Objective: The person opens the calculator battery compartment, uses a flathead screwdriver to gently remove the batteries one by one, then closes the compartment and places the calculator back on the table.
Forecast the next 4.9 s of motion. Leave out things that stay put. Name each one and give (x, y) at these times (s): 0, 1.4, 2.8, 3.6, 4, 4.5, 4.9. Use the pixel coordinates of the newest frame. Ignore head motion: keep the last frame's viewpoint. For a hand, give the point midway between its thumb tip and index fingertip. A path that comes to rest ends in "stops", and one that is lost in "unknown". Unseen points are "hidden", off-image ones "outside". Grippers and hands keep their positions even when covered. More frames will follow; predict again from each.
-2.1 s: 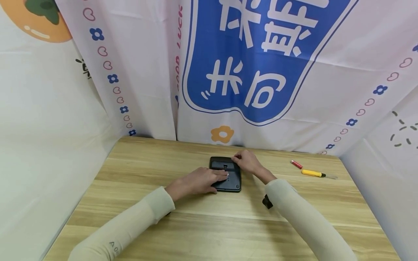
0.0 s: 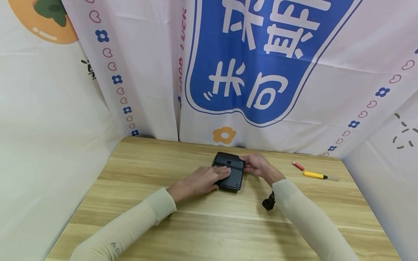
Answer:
black calculator: (229, 172) (231, 160) (230, 148) (229, 151) (229, 152) (231, 156) (231, 160)
left hand: (219, 180) (218, 163) (215, 152) (214, 153) (214, 154) (215, 157) (215, 161)
right hand: (232, 158) (238, 154) (237, 143) (235, 146) (236, 144) (236, 145) (232, 146)

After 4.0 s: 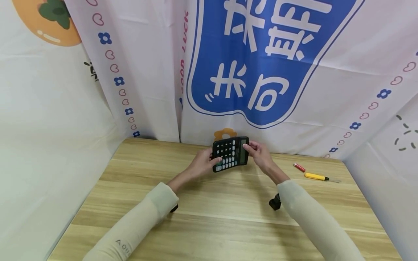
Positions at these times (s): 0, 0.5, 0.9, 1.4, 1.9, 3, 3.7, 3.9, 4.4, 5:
black calculator: (231, 154) (232, 158) (233, 161) (234, 167) (233, 168) (229, 172) stops
left hand: (216, 155) (216, 158) (216, 162) (218, 172) (217, 175) (213, 179) (211, 180) stops
right hand: (237, 145) (238, 147) (234, 147) (231, 150) (226, 151) (216, 156) stops

